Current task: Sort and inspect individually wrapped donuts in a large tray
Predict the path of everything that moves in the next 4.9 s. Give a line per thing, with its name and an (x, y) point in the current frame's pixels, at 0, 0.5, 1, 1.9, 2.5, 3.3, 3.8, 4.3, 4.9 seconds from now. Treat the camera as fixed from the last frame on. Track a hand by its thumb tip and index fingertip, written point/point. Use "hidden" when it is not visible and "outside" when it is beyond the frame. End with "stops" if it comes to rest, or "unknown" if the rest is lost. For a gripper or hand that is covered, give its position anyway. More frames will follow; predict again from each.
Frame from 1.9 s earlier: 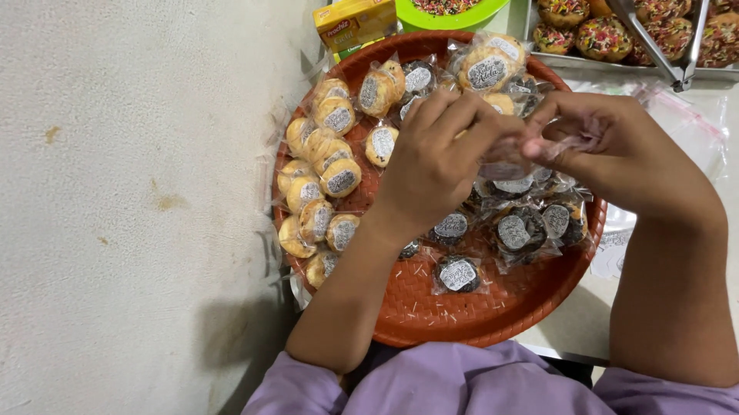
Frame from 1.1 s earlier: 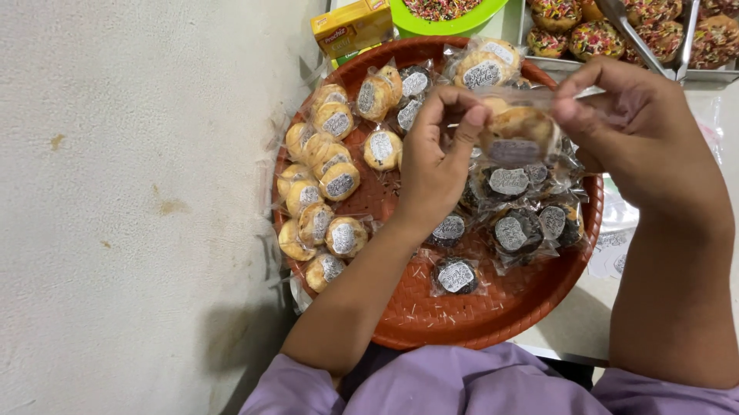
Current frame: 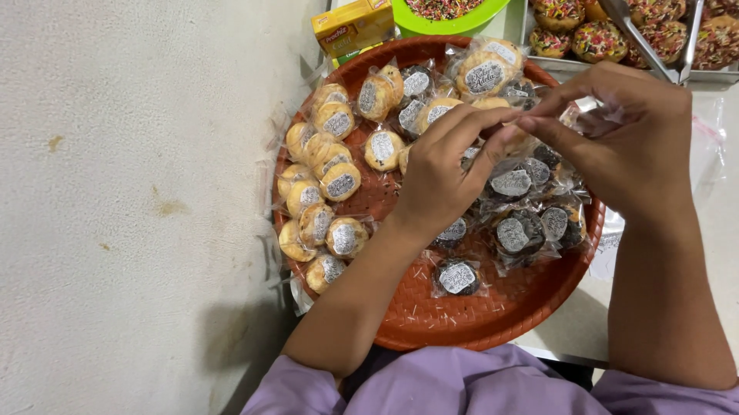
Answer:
golden donut in clear labeled wrapper: (514, 143) (485, 150) (493, 155) (496, 154) (506, 160) (498, 157) stops
bunch of thin pinkish plastic strips: (595, 115) (587, 130) (577, 135) (576, 131) (584, 135) (588, 141) (575, 139) (572, 137) (576, 130)
left hand: (510, 139)/(511, 113) (505, 133)/(498, 117) (513, 147)/(503, 127) (509, 141)/(506, 124) (507, 147)/(509, 120) (496, 138)/(503, 134) (503, 145)/(502, 129) stops
right hand: (516, 119)/(534, 111) (506, 140)/(516, 125) (501, 163)/(511, 142) (506, 146)/(523, 138) (508, 157)/(523, 138) (512, 156)/(519, 132) (501, 165)/(515, 147) (510, 154)/(519, 149) (516, 142)/(526, 139)

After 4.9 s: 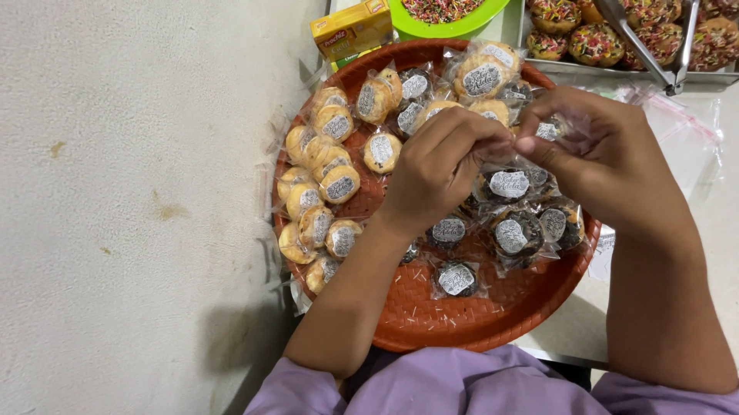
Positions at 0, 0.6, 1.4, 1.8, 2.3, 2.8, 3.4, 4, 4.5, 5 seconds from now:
golden donut in clear labeled wrapper: (494, 154) (492, 152) (494, 155) (496, 157) (494, 152) (492, 165) (488, 160) (476, 141) (475, 140) (489, 128)
bunch of thin pinkish plastic strips: (575, 131) (584, 128) (576, 131) (579, 121) (651, 72) (685, 66) (644, 70) (621, 76) (567, 116) (580, 107)
left hand: (499, 145)/(502, 130) (490, 138)/(497, 127) (499, 142)/(500, 119) (503, 143)/(502, 130) (490, 140)/(486, 126) (488, 138)/(492, 133) (484, 132)/(486, 128) (438, 111)/(445, 104) (438, 104)/(442, 101) (458, 116)/(454, 96)
right hand: (515, 144)/(525, 141) (510, 144)/(513, 131) (507, 141)/(518, 137) (509, 131)/(520, 135) (609, 50)/(627, 65) (638, 49)/(642, 65) (605, 63)/(610, 73) (582, 69)/(542, 99) (508, 118)/(514, 119) (524, 104)/(518, 93)

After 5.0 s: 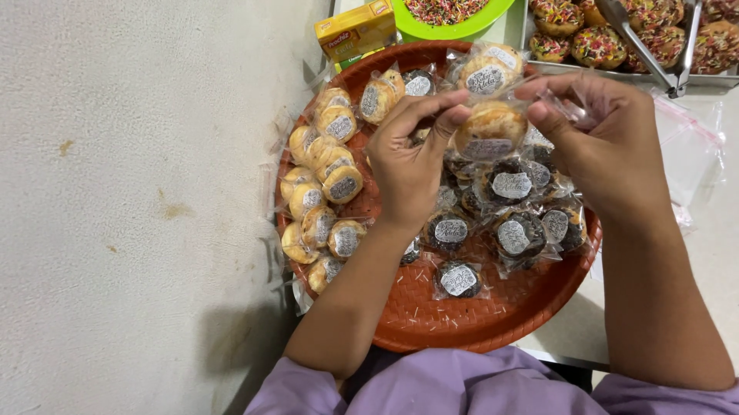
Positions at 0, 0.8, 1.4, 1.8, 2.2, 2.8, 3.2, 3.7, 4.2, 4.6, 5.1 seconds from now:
golden donut in clear labeled wrapper: (491, 129) (503, 119) (497, 119) (500, 118) (498, 117) (499, 121) stops
bunch of thin pinkish plastic strips: (581, 110) (593, 106) (595, 112) (596, 109) (589, 110) (591, 111) (585, 114) (593, 111) stops
left hand: (460, 117)/(456, 98) (471, 114)/(470, 113) (461, 110)/(459, 111) stops
right hand: (525, 106)/(519, 95) (537, 88)/(537, 99) (530, 99)/(535, 107) (535, 100)/(536, 109) (533, 101)/(536, 108) (533, 103)/(537, 113) (530, 102)/(535, 112) (526, 104)/(537, 113) (525, 110)/(533, 118) stops

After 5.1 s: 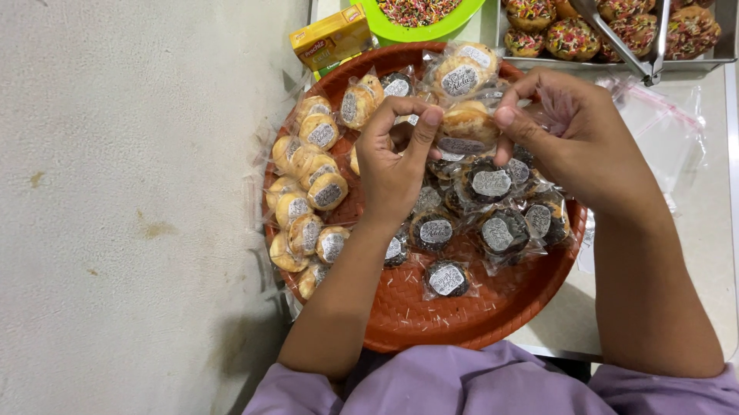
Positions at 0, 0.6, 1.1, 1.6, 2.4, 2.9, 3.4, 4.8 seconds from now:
golden donut in clear labeled wrapper: (466, 127) (471, 129) (467, 135) (468, 136) (468, 138) (471, 133) (465, 148) (461, 144)
bunch of thin pinkish plastic strips: (555, 110) (558, 112) (547, 119) (546, 122) (556, 122) (556, 118) (542, 133) (538, 123)
right hand: (494, 112)/(499, 120) (496, 122)/(504, 125) (492, 127)/(498, 134) (497, 126)/(502, 132) (499, 128)/(503, 132) (505, 126)/(508, 133) (502, 140)/(505, 145) (495, 129)/(496, 136)

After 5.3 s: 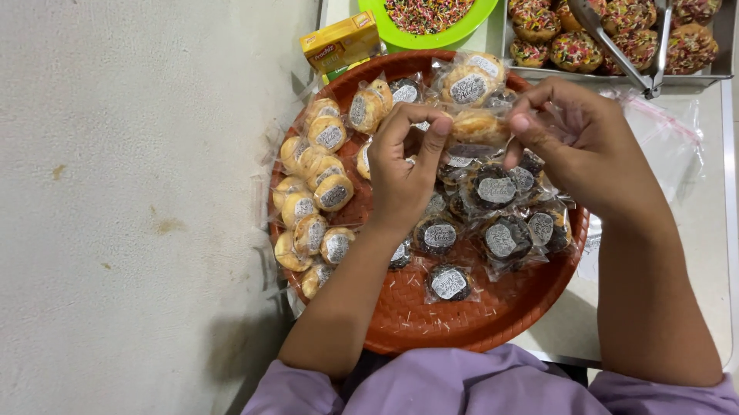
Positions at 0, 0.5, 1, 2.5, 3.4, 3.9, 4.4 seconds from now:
right hand: (509, 119)/(513, 128) (512, 116)/(518, 127) (549, 96)/(525, 122) (687, 185)/(660, 179) (699, 218)/(653, 213) (645, 98)/(610, 109) (512, 153)/(516, 120)

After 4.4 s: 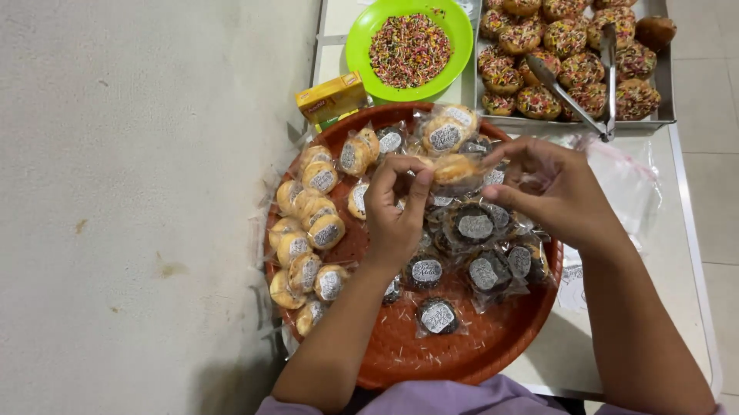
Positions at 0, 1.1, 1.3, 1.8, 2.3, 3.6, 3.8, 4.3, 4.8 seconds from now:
golden donut in clear labeled wrapper: (455, 172) (458, 169) (454, 168) (456, 167) (456, 164) (455, 170) (458, 173) (484, 182) (452, 174)
left hand: (426, 174)/(426, 174) (432, 171)/(430, 164) (429, 169)/(431, 168) (426, 167)/(430, 172) (425, 164)/(425, 181) (452, 186)/(438, 149) (443, 183)/(441, 151) (427, 197)/(459, 163) (441, 186)/(429, 163)
right hand: (483, 196)/(485, 165) (484, 166)/(488, 165) (479, 170)/(477, 163) (485, 154)/(487, 164) (491, 155)/(490, 165) (478, 175)/(473, 163) (494, 164)/(479, 170) (498, 165)/(488, 153) (518, 172)/(509, 182)

